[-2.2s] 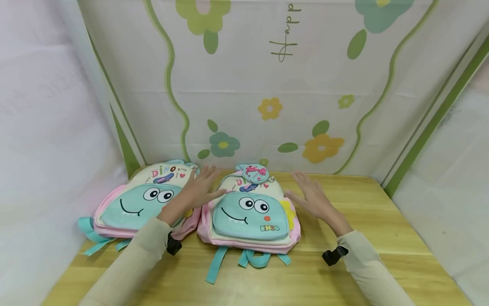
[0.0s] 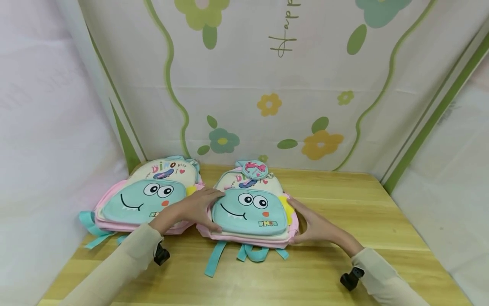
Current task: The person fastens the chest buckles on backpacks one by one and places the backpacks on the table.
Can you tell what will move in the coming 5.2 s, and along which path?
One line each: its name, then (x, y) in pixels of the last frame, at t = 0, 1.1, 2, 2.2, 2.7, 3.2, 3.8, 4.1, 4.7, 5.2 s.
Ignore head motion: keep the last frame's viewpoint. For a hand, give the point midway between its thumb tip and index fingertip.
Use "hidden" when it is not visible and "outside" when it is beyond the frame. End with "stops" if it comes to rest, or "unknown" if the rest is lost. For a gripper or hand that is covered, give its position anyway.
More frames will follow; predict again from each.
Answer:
pink and teal dinosaur backpack with round coin pouch: (248, 208) (251, 207) (263, 205) (268, 204) (272, 203) (277, 199) (284, 193) (286, 190) (284, 188) (275, 188)
left hand: (223, 212) (226, 216) (240, 218) (244, 217) (248, 217) (253, 215) (263, 211) (267, 211) (281, 216) (266, 206)
right hand: (289, 221) (289, 222) (303, 215) (307, 212) (310, 205) (311, 192) (305, 171) (297, 165) (275, 159) (264, 159)

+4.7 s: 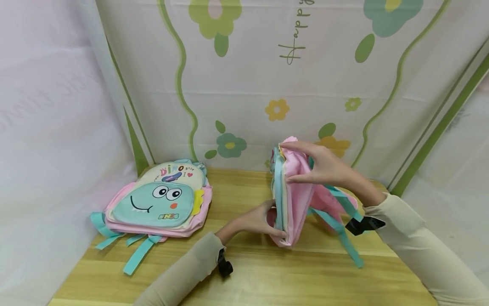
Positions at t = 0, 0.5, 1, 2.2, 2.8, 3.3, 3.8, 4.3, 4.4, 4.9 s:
pink and teal dinosaur backpack with round coin pouch: (293, 192) (284, 192) (279, 193) (273, 192) (270, 192) (266, 193) (259, 193) (254, 195) stops
left hand: (288, 220) (274, 210) (266, 162) (265, 164) (259, 165) (249, 164) (240, 165) (234, 166) (233, 167) (226, 170)
right hand: (285, 163) (273, 163) (270, 161) (275, 171) (277, 178) (277, 191) (278, 205) (279, 215) (279, 216) (281, 219)

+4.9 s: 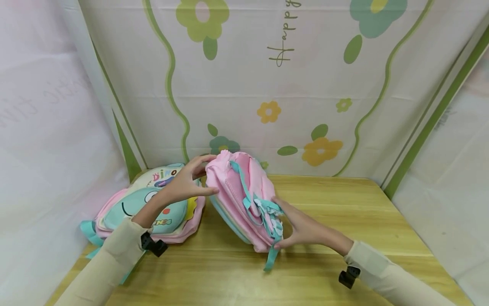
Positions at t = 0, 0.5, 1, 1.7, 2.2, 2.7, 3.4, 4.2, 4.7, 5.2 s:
pink and teal dinosaur backpack with round coin pouch: (244, 201) (245, 205) (252, 208) (260, 211) (266, 211) (271, 214) stops
left hand: (217, 173) (214, 182) (219, 198) (223, 214) (229, 218) (234, 223) (237, 224) (254, 205) (285, 209) (296, 219)
right hand: (274, 222) (276, 226) (285, 228) (295, 230) (301, 231) (305, 231) (306, 230) unknown

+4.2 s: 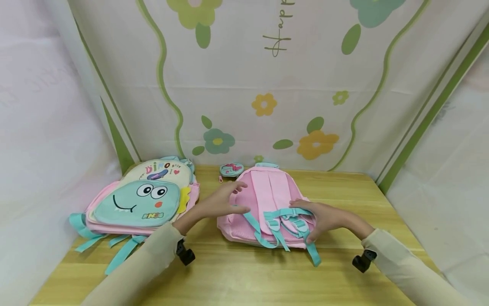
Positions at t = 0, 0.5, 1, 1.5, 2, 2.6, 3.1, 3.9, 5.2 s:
left hand: (248, 199) (279, 204) (290, 214) (291, 217) (292, 220) (292, 217) (287, 214) (267, 209) (253, 217)

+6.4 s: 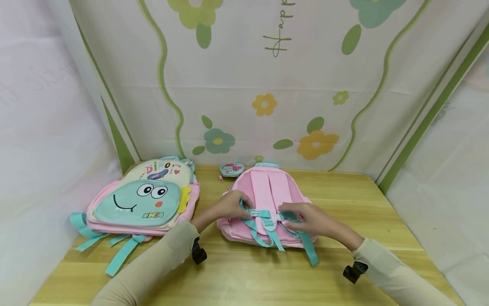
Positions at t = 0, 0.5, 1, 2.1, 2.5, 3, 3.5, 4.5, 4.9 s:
left hand: (252, 217) (253, 216) (254, 215) (258, 210) (261, 208) stops

